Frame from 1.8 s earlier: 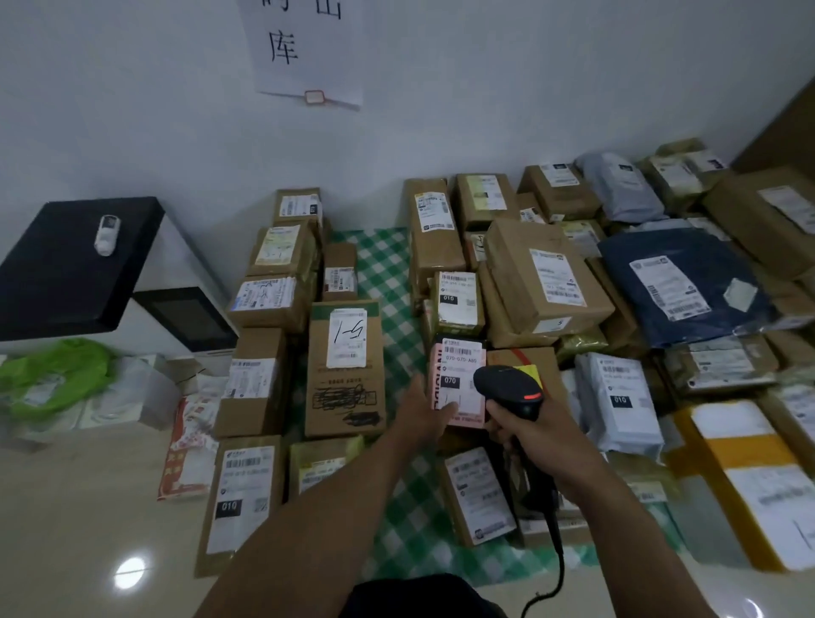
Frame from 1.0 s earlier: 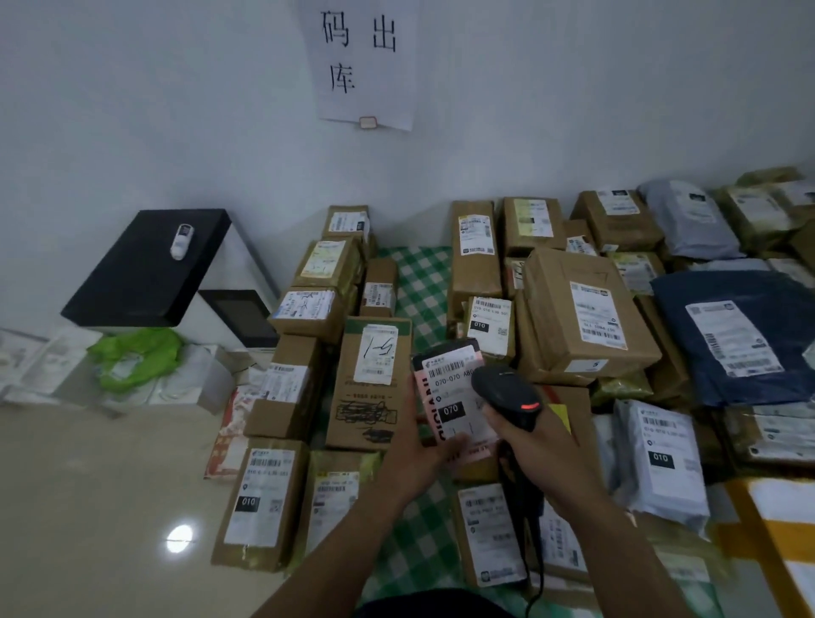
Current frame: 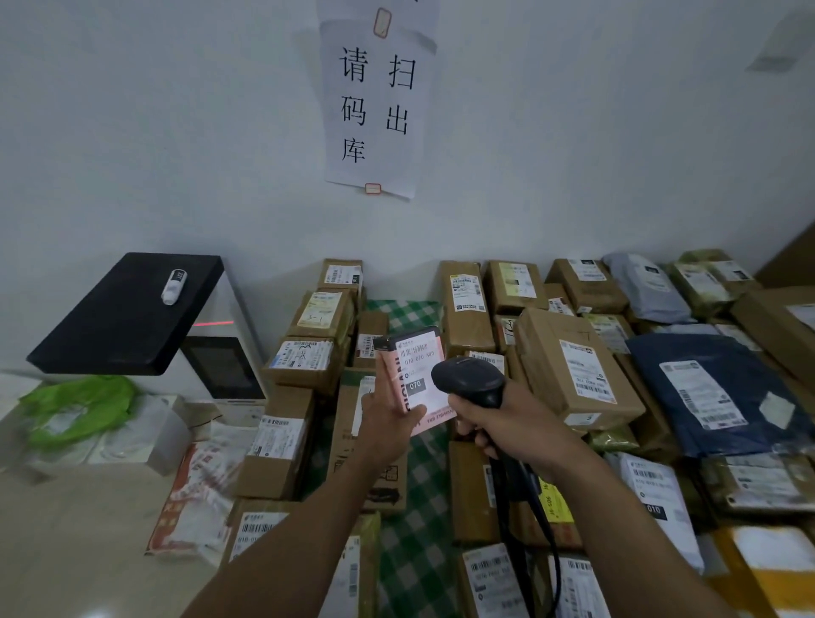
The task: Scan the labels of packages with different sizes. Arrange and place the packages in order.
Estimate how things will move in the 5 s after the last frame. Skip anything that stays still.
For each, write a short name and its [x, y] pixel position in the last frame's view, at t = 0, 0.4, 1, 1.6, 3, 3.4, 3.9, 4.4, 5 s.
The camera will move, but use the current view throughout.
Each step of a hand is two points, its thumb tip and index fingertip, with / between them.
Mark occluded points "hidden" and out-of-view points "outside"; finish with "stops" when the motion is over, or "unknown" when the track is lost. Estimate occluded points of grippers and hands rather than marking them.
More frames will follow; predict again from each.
black handheld barcode scanner: [470, 381] [463, 375] [470, 334] [467, 324] [498, 324] [510, 328] [519, 328] [520, 315] [500, 343]
small pink and black box: [415, 380] [413, 376] [389, 313] [416, 322] [406, 301] stops
long brown cardboard box: [466, 307] [466, 307] [466, 307] [466, 307] [457, 300] [462, 294] [462, 293] [437, 273] [397, 303]
left hand: [423, 409]/[386, 351] [418, 404]/[375, 347] [389, 339]/[368, 305] [410, 337]/[401, 309] [454, 323]/[446, 319] [462, 322]/[458, 320] [458, 327]/[454, 326] [451, 350]/[421, 319] [409, 336]/[376, 296]
right hand: [450, 396]/[449, 386] [446, 389]/[445, 373] [453, 342]/[452, 339] [453, 332]/[453, 329] [483, 327]/[485, 325] [494, 332]/[495, 336] [505, 334]/[502, 340] [496, 311]/[507, 305] [461, 375]/[475, 338]

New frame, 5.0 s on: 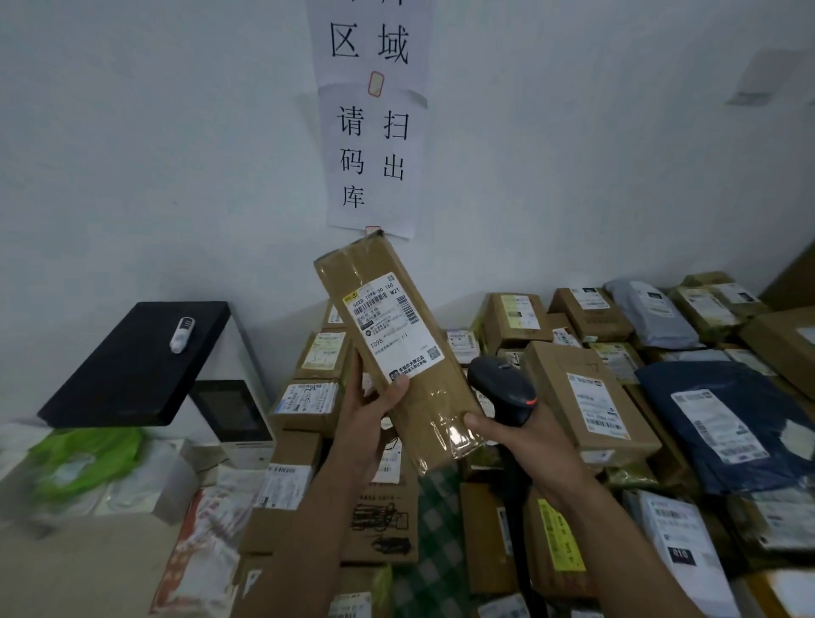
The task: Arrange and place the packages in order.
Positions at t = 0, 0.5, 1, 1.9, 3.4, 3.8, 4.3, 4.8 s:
black handheld barcode scanner: [503, 387] [488, 382] [482, 388] [484, 377] [470, 359] [521, 374] [546, 407] [552, 418]
long brown cardboard box: [399, 349] [396, 377] [395, 382] [427, 386] [381, 343] stops
small yellow-taped box with 010 label: [481, 449] [481, 449] [481, 449] [481, 449] [481, 449] [481, 449] [488, 430] [482, 436]
left hand: [411, 383]/[378, 343] [431, 413]/[358, 351] [426, 419]/[354, 357] [432, 404]/[402, 368] [401, 367]/[388, 341] [470, 395]/[469, 387] [499, 439]/[481, 418] [495, 456]/[463, 418]
right hand: [466, 423]/[478, 382] [464, 396]/[466, 374] [460, 404]/[459, 396] [462, 383]/[468, 369] [454, 363]/[457, 356] [502, 374]/[506, 368] [527, 408]/[528, 404] [532, 419]/[536, 411]

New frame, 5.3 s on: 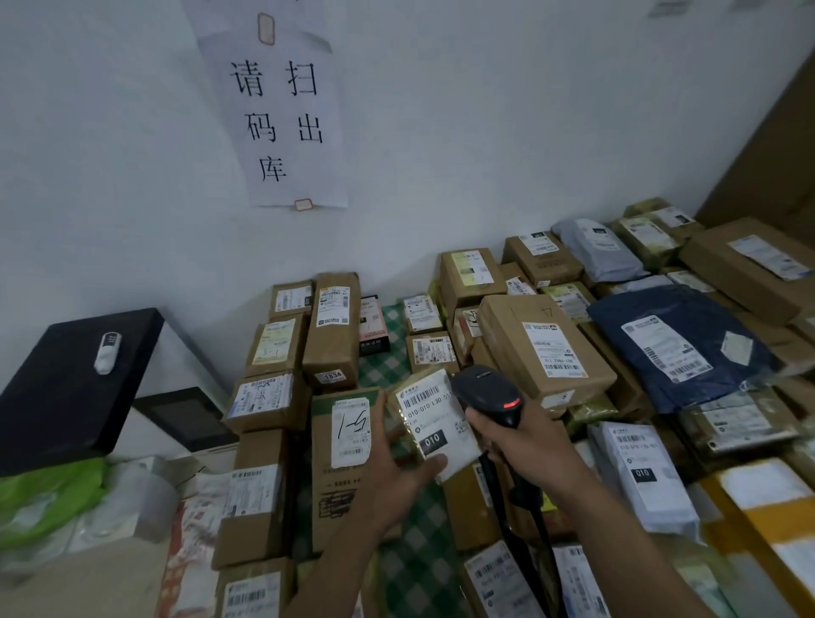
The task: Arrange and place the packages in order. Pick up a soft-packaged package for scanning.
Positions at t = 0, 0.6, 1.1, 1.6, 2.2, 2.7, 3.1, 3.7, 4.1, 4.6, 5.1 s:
black handheld barcode scanner: [489, 395] [478, 409] [473, 412] [475, 381] [459, 337] [459, 339] [464, 343] [480, 360] [486, 365] [496, 369] [507, 373]
small yellow-taped box with 010 label: [433, 422] [419, 404] [414, 407] [408, 383] [393, 333] [387, 346] [374, 344] [374, 355] stops
small box with orange-marked white label: hidden hidden hidden [455, 424] [455, 424] [455, 424] [455, 424] [453, 418] [444, 418] [453, 401] [467, 391]
left hand: [444, 459]/[381, 389] [441, 433]/[395, 373] [432, 439]/[384, 378] [420, 415]/[375, 365] [403, 351]/[375, 317] [413, 373]/[410, 348] [393, 374]/[387, 345] [461, 407]/[443, 393] [441, 418]/[423, 398] [438, 421]/[432, 408] [469, 393]/[452, 395]
right hand: [470, 409]/[471, 392] [457, 424]/[458, 408] [453, 428]/[456, 407] [458, 393]/[455, 385] [446, 345]/[446, 340] [446, 342]/[447, 349] [449, 349]/[451, 358] [465, 366]/[467, 376] [470, 373]/[470, 371] [479, 379]/[478, 370] [490, 383]/[489, 379]

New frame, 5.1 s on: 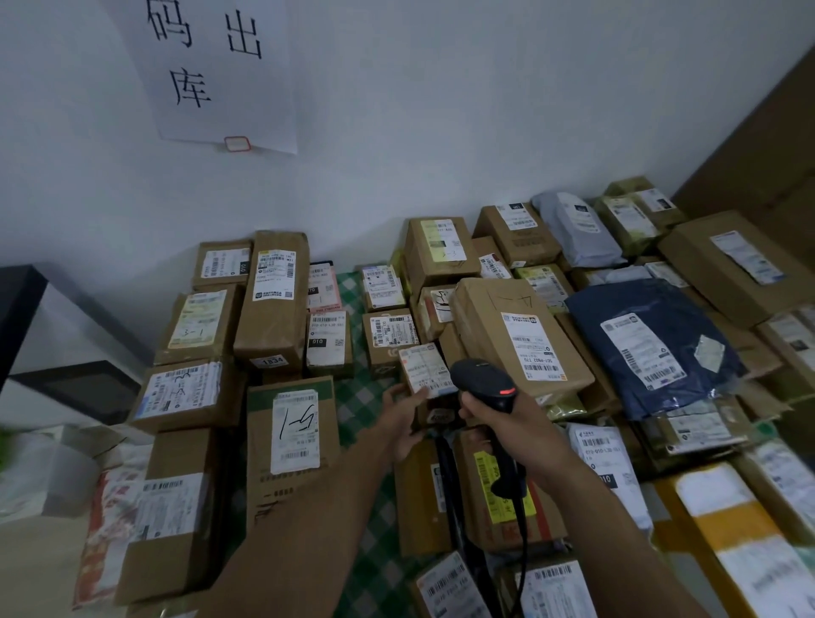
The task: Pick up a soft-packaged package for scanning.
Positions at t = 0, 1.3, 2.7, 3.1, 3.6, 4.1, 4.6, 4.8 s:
black handheld barcode scanner: [484, 385] [465, 478] [452, 492] [412, 488] [417, 478] [472, 486] [496, 544] [495, 549]
small box with orange-marked white label: [428, 375] [358, 408] [340, 436] [283, 436] [266, 396] stops
left hand: [434, 392]/[413, 390] [367, 439]/[294, 388] [343, 449]/[316, 417] [279, 433]/[257, 428] [301, 430]/[253, 392] [376, 477]/[351, 438] [452, 616]/[434, 582] outside/[424, 589]
right hand: [464, 397]/[462, 390] [441, 499]/[439, 473] [427, 516]/[427, 492] [390, 507]/[390, 488] [394, 499]/[395, 473] [446, 504]/[447, 481] [475, 568]/[476, 559] [476, 574]/[477, 567]

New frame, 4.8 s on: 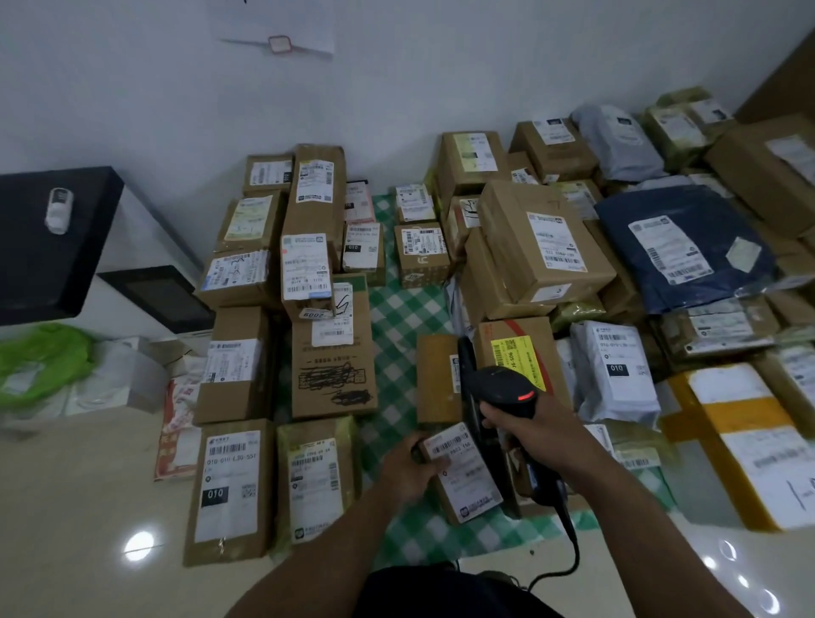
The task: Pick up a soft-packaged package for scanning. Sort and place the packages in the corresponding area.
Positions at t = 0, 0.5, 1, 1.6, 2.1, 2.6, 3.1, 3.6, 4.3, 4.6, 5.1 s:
black handheld barcode scanner: [502, 391] [464, 368] [469, 341] [430, 345] [425, 339] [426, 337] [424, 343] [489, 357] [515, 379] [518, 380] [526, 385]
brown box with large white label: [460, 473] [405, 401] [398, 375] [350, 332] [342, 326] [330, 363] [300, 348] stops
narrow taped box marked 1-2: [439, 378] [439, 378] [439, 378] [439, 378] [439, 378] [439, 378] [439, 378] [439, 378] [442, 369] [444, 367] [438, 362]
left hand: [451, 465]/[440, 446] [384, 383]/[372, 360] [383, 381]/[348, 332] [358, 345]/[314, 297] [352, 342]/[310, 298] [315, 361]/[290, 334] [294, 340]/[269, 325] [452, 423]/[438, 413] [419, 417]/[423, 394] [456, 409]/[443, 392] [444, 394]/[418, 377]
right hand: [483, 408]/[485, 407] [433, 403]/[447, 375] [437, 358]/[448, 347] [402, 371]/[403, 339] [401, 364]/[404, 334] [402, 360]/[405, 334] [403, 364]/[404, 349] [466, 375]/[470, 364] [494, 397]/[497, 395] [495, 398]/[501, 400] [501, 400]/[505, 393]

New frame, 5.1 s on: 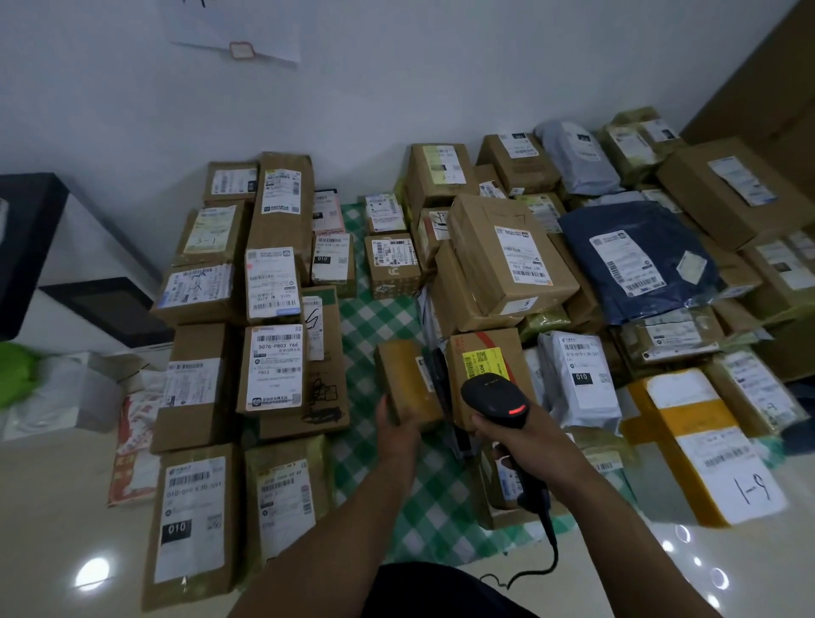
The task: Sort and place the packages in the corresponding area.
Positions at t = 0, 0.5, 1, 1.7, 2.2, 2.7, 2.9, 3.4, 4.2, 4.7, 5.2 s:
black handheld barcode scanner: [497, 400] [462, 364] [454, 359] [443, 372] [424, 371] [418, 375] [416, 378] [350, 408] [367, 404] [433, 314] [453, 280]
narrow taped box marked 1-2: [410, 384] [404, 375] [375, 379] [345, 339] [352, 310] [353, 313] [350, 316] [272, 488] [258, 485] [258, 454] hidden
left hand: [417, 408]/[390, 391] [384, 411]/[375, 378] [366, 399]/[364, 368] [369, 377]/[329, 326] [349, 355]/[327, 295] [349, 353]/[327, 297] [352, 359]/[330, 300] [278, 512]/[248, 469] [313, 483]/[284, 444] [385, 333]/[374, 312] [395, 276]/[390, 275]
right hand: [473, 417]/[477, 409] [431, 381]/[445, 352] [420, 374]/[435, 345] [416, 398]/[429, 360] [404, 405]/[413, 359] [398, 412]/[408, 364] [398, 413]/[407, 365] [331, 446]/[334, 423] [350, 434]/[352, 409] [412, 332]/[413, 316] [433, 288]/[435, 290]

